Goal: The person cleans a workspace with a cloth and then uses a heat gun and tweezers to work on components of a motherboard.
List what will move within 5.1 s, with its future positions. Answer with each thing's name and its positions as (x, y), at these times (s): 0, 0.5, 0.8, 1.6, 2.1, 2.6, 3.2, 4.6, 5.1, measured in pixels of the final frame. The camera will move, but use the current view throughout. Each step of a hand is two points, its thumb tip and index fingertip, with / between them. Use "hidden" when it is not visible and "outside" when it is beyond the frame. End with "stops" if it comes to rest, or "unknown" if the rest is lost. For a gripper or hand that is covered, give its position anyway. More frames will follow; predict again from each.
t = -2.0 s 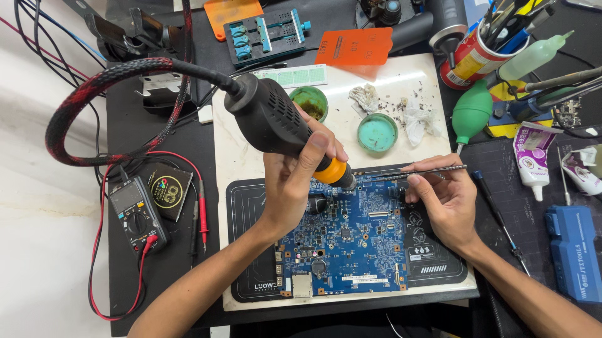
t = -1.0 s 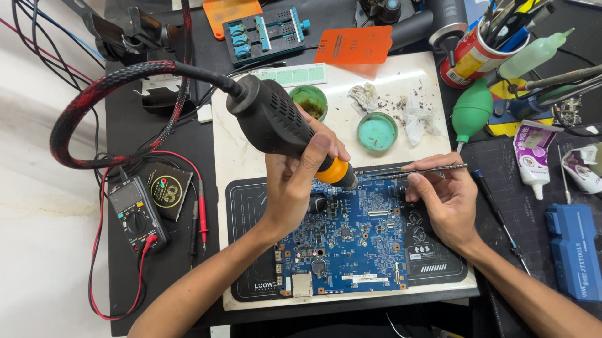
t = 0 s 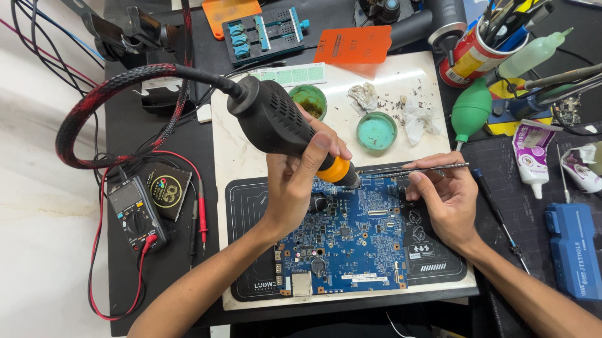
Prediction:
metal tweezers: (414, 170) (415, 170) (416, 170) (416, 170) (408, 176) stops

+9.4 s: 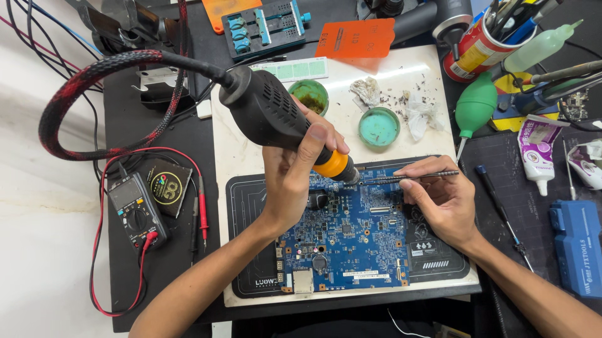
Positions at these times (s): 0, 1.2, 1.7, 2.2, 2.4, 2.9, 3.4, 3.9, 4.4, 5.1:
metal tweezers: (407, 177) (410, 174) (419, 167) (419, 166) (419, 167) (418, 167) (413, 170) (413, 169) (413, 169) (403, 171)
right hand: (405, 183)/(411, 174) (410, 181)/(415, 171) (418, 173)/(428, 164) (419, 173)/(428, 164) (418, 173)/(428, 164) (419, 174)/(428, 165) (413, 178)/(420, 168) (413, 177)/(420, 167) (412, 178)/(420, 168) (402, 179)/(407, 168)

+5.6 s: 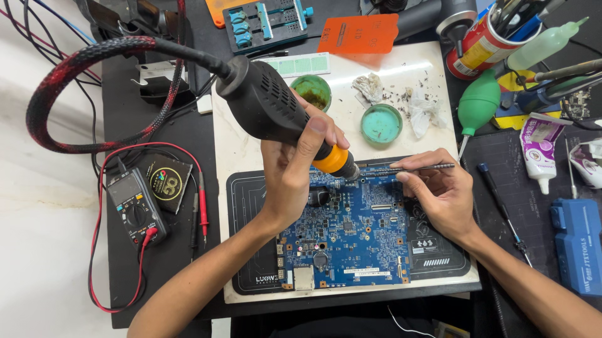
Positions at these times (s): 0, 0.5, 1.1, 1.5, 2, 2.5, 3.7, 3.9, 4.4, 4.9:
right hand: (402, 176)/(408, 167) (401, 177)/(406, 168) (401, 178)/(406, 168) (402, 178)/(407, 168) (402, 178)/(407, 168) (401, 178)/(406, 168) (414, 178)/(421, 167) (412, 179)/(419, 168) stops

